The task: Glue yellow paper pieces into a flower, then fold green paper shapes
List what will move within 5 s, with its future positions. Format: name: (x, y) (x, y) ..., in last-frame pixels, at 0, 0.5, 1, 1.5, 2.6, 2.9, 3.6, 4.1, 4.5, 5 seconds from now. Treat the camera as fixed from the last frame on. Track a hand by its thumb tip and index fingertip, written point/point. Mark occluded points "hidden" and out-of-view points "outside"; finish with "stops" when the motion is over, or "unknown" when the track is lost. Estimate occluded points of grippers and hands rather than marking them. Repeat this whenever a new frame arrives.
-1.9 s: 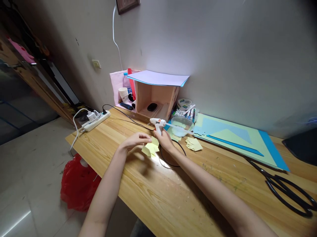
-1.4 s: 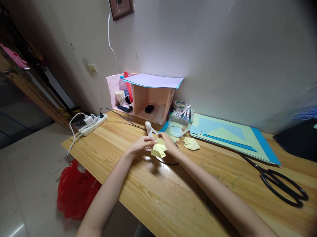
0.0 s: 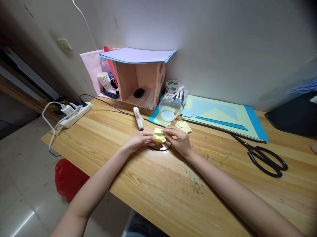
glued yellow paper flower: (159, 136) (158, 136) (157, 136) (157, 136) (159, 139) (158, 144) stops
right hand: (167, 134)/(162, 132) (167, 136)/(160, 134) (166, 136)/(160, 135) (166, 137)/(159, 135) (163, 135)/(164, 138) (161, 139)/(161, 142) stops

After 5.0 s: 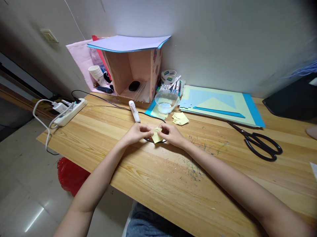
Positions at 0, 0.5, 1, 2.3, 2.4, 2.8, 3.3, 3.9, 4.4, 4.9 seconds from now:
white hot glue gun: (134, 110) (134, 110) (134, 110) (134, 110) (134, 110) (134, 110) (134, 110) (133, 111) (147, 116) (148, 121)
glued yellow paper flower: (157, 136) (157, 135) (157, 134) (154, 133) (154, 134) (137, 140) (125, 129) (125, 126) (126, 124) (129, 127)
left hand: (155, 134)/(154, 135) (154, 136)/(155, 134) (155, 136)/(155, 135) (153, 126)/(153, 123) (154, 128)/(153, 126) (140, 133)/(140, 135) (125, 124)/(125, 126) (123, 122)/(124, 124) (123, 120)/(124, 122) (128, 121)/(128, 123)
right hand: (158, 134)/(159, 134) (158, 133)/(159, 134) (159, 133)/(159, 134) (160, 128)/(160, 127) (159, 128)/(159, 127) (158, 126)/(160, 128) (142, 117)/(143, 119) (131, 118)/(133, 114) (145, 124)/(146, 127) (145, 129)/(146, 132)

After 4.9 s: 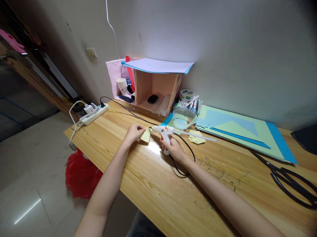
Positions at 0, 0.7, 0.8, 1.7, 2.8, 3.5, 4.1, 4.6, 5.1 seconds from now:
white hot glue gun: (165, 134) (165, 133) (166, 133) (166, 133) (165, 133) (165, 133) (166, 133) (150, 118) (148, 119)
glued yellow paper flower: (146, 136) (146, 135) (146, 135) (145, 135) (146, 136) (146, 135) (146, 134) (151, 149) (161, 137)
left hand: (145, 130)/(145, 132) (146, 130)/(145, 131) (146, 130)/(145, 131) (147, 129)/(145, 131) (148, 130)/(146, 132) (148, 130)/(146, 132) (147, 129)/(144, 131) (155, 142)/(153, 144) (160, 130)/(161, 131)
right hand: (162, 141)/(163, 144) (163, 141)/(163, 144) (163, 141)/(163, 144) (163, 141)/(164, 145) (163, 141)/(163, 143) (163, 141)/(163, 145) (163, 141)/(162, 143) (147, 123)/(147, 121) (165, 134)/(163, 131)

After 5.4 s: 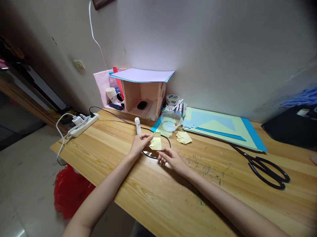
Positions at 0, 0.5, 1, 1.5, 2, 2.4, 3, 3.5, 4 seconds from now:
glued yellow paper flower: (156, 143) (164, 142) (163, 143) (163, 146) (163, 147) (163, 149) stops
left hand: (154, 136)/(153, 138) (160, 140)/(158, 138) (159, 142)/(158, 138) (162, 146)/(163, 145) (163, 146)/(161, 148) (164, 147)/(161, 149) stops
right hand: (161, 152)/(160, 155) (168, 147)/(168, 149) (168, 146)/(169, 149) (169, 145)/(170, 146) (167, 146)/(167, 146) (166, 147)/(169, 151) stops

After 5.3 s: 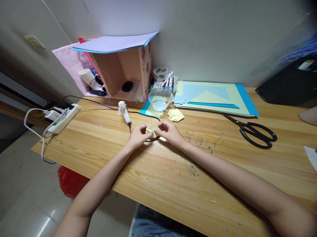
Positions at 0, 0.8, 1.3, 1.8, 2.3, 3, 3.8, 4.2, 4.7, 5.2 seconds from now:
white hot glue gun: (124, 111) (124, 111) (124, 111) (124, 111) (124, 111) (124, 111) (124, 111) (124, 111) (123, 112) (114, 111)
glued yellow paper flower: (152, 130) (151, 130) (152, 130) (153, 130) (153, 129) (153, 130) (153, 130) (153, 130) (155, 124) (156, 124)
left hand: (154, 134)/(152, 132) (153, 133)/(150, 133) (153, 132)/(150, 133) (152, 132)/(152, 131) (154, 131)/(152, 133) (153, 131)/(152, 133) (152, 131)/(150, 133) (153, 130)/(152, 133) (129, 121)/(124, 119) (116, 123)/(108, 118)
right hand: (155, 131)/(157, 129) (155, 132)/(157, 132) (156, 130)/(156, 132) (156, 129)/(157, 132) (156, 131)/(158, 133) (157, 131)/(158, 134) (157, 128)/(157, 131) (156, 129)/(158, 130) (159, 126)/(162, 128) (161, 126)/(164, 128)

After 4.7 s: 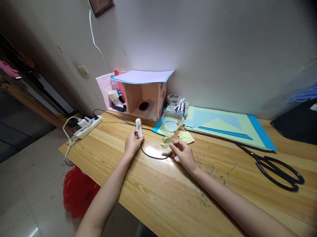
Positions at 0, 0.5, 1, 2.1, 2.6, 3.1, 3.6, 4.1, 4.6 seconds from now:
white hot glue gun: (139, 127) (131, 125) stops
glued yellow paper flower: (167, 142) (168, 142) (183, 138) (176, 141) (177, 143) (176, 145) (175, 143) (178, 146) (180, 146)
left hand: (143, 136)/(139, 133) (131, 136)/(125, 131) (185, 141)/(183, 140) (178, 139)/(176, 139) (178, 140)/(178, 141) (177, 141)/(176, 141) (180, 146)/(179, 141) (181, 146)/(181, 143) (184, 147)/(183, 144)
right hand: (171, 145)/(174, 148) (173, 145)/(175, 147) (186, 142)/(188, 147) (189, 140)/(187, 131) (189, 142)/(190, 138) (186, 145)/(187, 140) (190, 145)/(189, 139) (193, 139)/(195, 139) (190, 140)/(194, 140)

